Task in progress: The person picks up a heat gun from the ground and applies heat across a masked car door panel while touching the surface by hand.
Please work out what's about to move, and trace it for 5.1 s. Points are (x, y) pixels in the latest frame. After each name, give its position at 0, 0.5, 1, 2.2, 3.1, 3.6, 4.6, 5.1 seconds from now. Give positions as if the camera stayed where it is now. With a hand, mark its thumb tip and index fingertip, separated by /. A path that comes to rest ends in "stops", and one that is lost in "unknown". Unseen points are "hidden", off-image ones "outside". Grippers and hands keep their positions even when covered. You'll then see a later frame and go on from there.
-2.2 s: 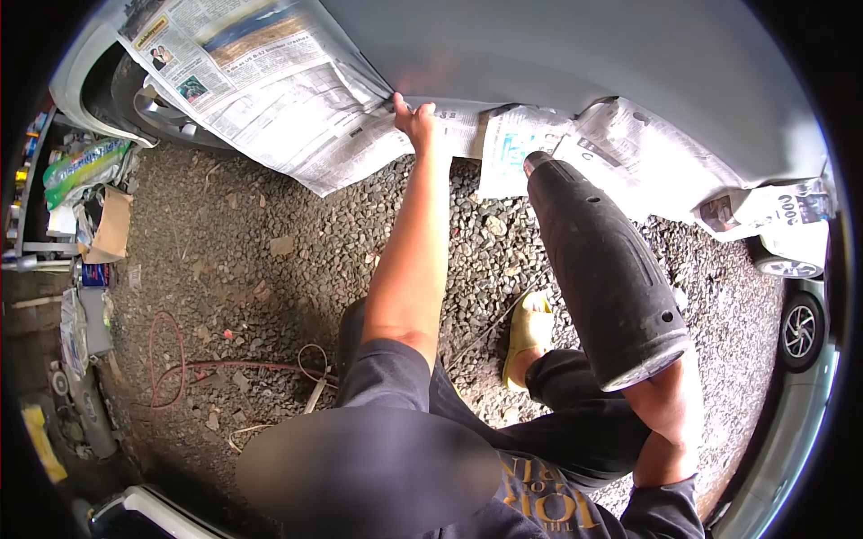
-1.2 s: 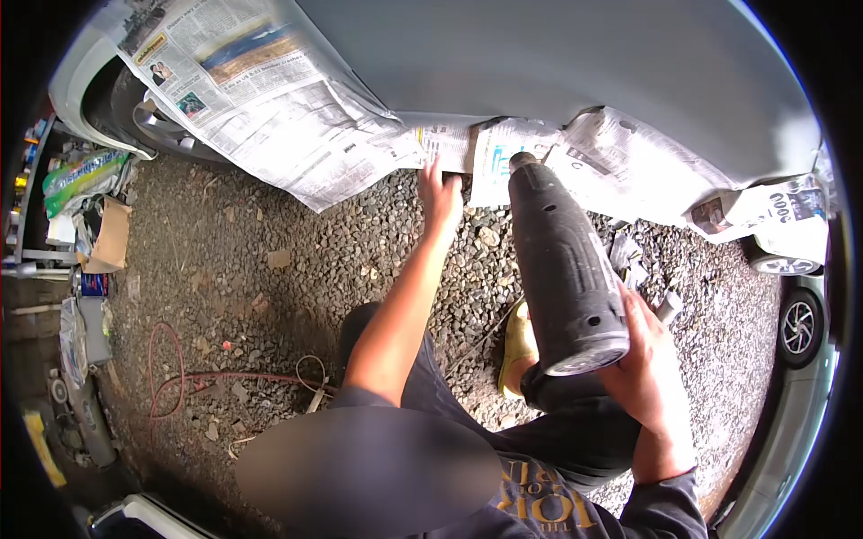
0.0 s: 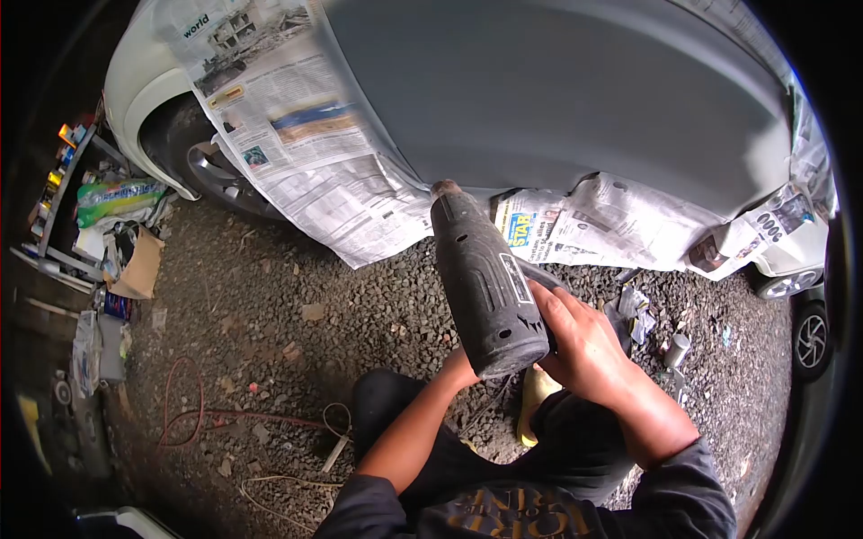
black heat gun: (485, 283) (487, 276) (506, 271) (563, 298) (671, 289) (655, 287) (671, 293) (675, 300)
left hand: (505, 350)/(502, 319) (497, 343)/(492, 313) (501, 348)/(500, 317) (413, 6)/outside outside unknown
right hand: (543, 345)/(529, 277) (548, 342)/(533, 270) (563, 341)/(553, 269) (602, 377)/(616, 295) (652, 374)/(688, 317) (640, 355)/(660, 318) (655, 356)/(681, 317) (661, 354)/(665, 326)

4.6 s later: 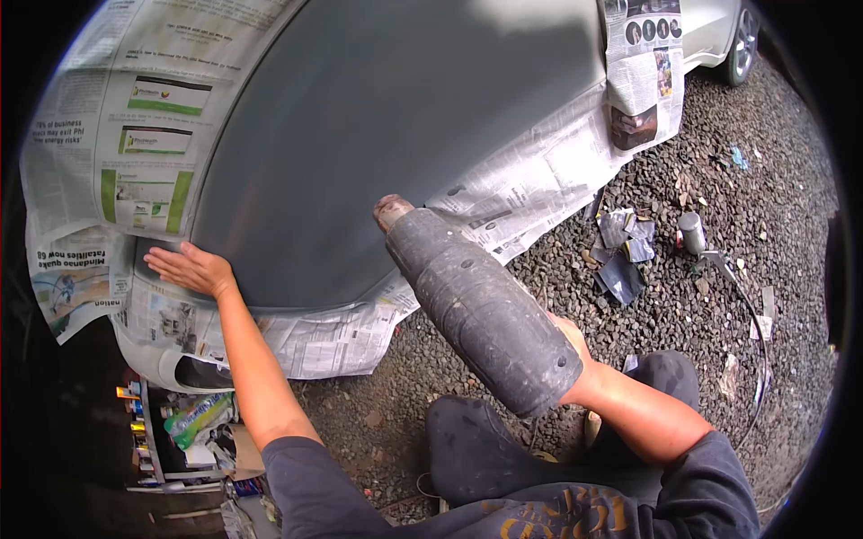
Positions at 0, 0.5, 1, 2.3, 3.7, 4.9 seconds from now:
black heat gun: (480, 307) (518, 290) (524, 288) (438, 319) (365, 385) (495, 296)
left hand: (183, 241)/(150, 249) (227, 265)/(209, 292) (253, 257)/(232, 282) (410, 278)/(385, 275) (568, 391)/(567, 374) (558, 384)/(556, 372)
right hand: (506, 375)/(507, 322) (526, 363)/(520, 328) (536, 343)/(530, 309) (483, 367)/(473, 320) (425, 404)/(386, 372) (532, 352)/(529, 306)

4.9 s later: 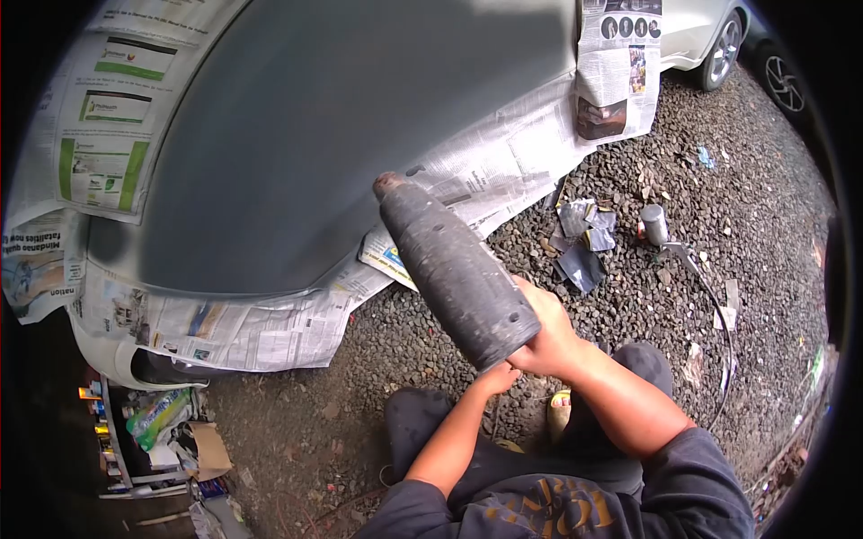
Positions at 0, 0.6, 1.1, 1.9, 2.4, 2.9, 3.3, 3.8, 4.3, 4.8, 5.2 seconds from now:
black heat gun: (456, 274) (451, 260) (473, 209) (510, 198) (545, 186) (612, 164) (593, 176) (412, 275) (406, 321) (393, 323) (368, 335)
left hand: (518, 372)/(516, 359) (509, 372)/(503, 362) (496, 385)/(490, 382) (502, 384)/(495, 378) (504, 381)/(497, 376) (510, 378)/(503, 372) (510, 377)/(504, 371) (511, 380)/(506, 375) (523, 381)/(518, 373) (509, 397)/(506, 390) (486, 413)/(489, 413)
right hand: (496, 333)/(492, 284) (486, 332)/(480, 294) (465, 302)/(458, 266) (485, 290)/(485, 262) (511, 269)/(517, 242) (573, 216)/(576, 214) (562, 223)/(564, 223) (451, 332)/(445, 279) (459, 343)/(428, 312) (441, 351)/(415, 320) (410, 358)/(386, 330)

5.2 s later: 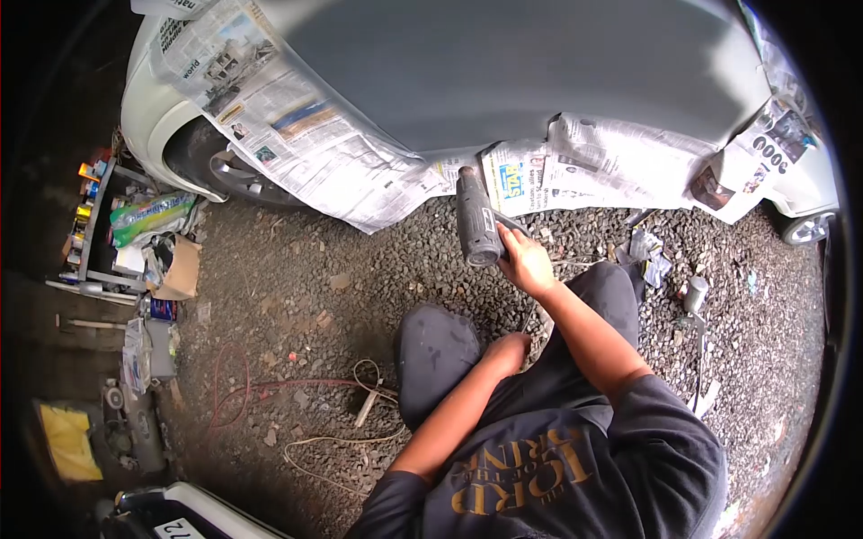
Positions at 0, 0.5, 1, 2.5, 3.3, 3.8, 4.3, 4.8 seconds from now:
black heat gun: (477, 218) (448, 224) (447, 224) (539, 217) (535, 206) (418, 197) (363, 181) (459, 151)
left hand: (524, 348)/(524, 350) (515, 349)/(513, 354) (516, 353)/(519, 349) (531, 354)/(531, 340) (530, 351)/(530, 340) (534, 349)/(535, 341) (539, 357)/(539, 345) (525, 371)/(524, 362)
right hand: (501, 261)/(500, 223) (477, 264)/(472, 226) (481, 268)/(475, 227) (558, 275)/(567, 227) (547, 264)/(550, 235) (462, 256)/(451, 201) (418, 243)/(403, 180) (504, 235)/(505, 151)

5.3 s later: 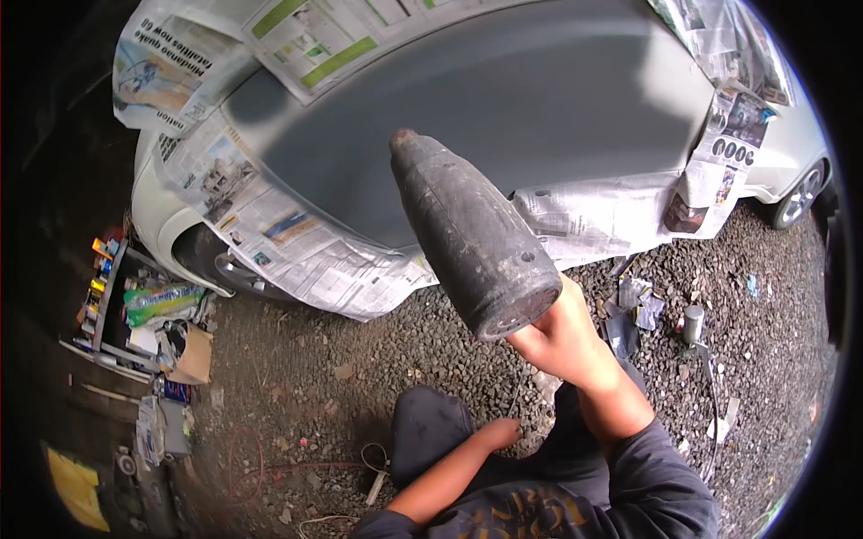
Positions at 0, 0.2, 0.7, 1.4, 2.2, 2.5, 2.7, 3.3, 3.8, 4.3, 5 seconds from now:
black heat gun: (472, 236) (512, 234) (591, 210) (673, 177) (668, 180) (603, 213) (587, 232) (666, 233) (704, 220) (649, 232) (558, 251)
right hand: (499, 322)/(504, 246) (528, 318)/(537, 245) (591, 298)/(600, 248) (645, 253)/(651, 225) (648, 245)/(654, 225) (607, 284)/(616, 234) (613, 297)/(623, 236) (677, 287)/(692, 239) (704, 278)/(720, 239) (666, 289)/(678, 236) (599, 298)/(596, 244)

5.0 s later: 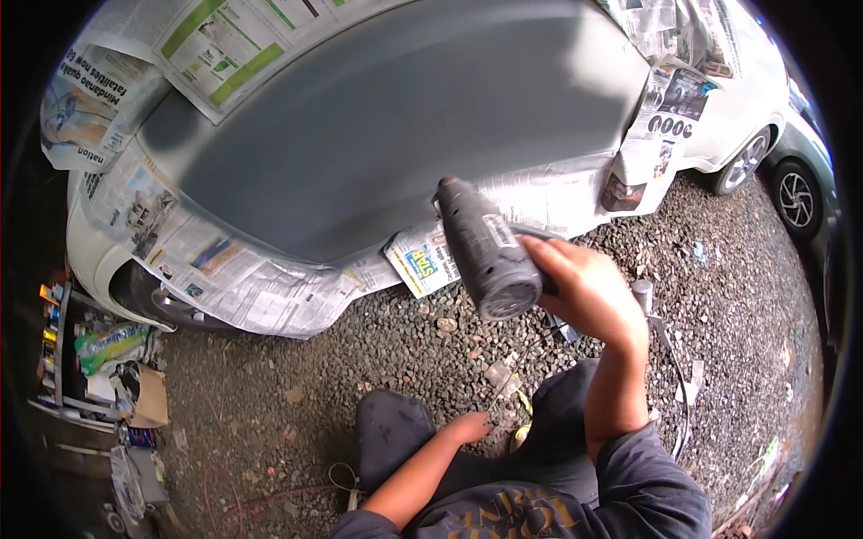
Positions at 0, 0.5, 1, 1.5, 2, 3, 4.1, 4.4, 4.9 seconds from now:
black heat gun: (487, 251) (428, 291) (397, 298) (346, 322) (297, 307) (490, 114) hidden hidden outside
left hand: (493, 428)/(486, 416) (498, 428)/(493, 417) (500, 436)/(495, 423) (499, 442)/(500, 431) (494, 499)/(483, 490) outside unknown
right hand: (538, 294)/(528, 239) (467, 316)/(454, 280) (432, 322)/(419, 291) (382, 339)/(365, 312) (328, 337)/(323, 296) (616, 202)/(563, 124) unknown

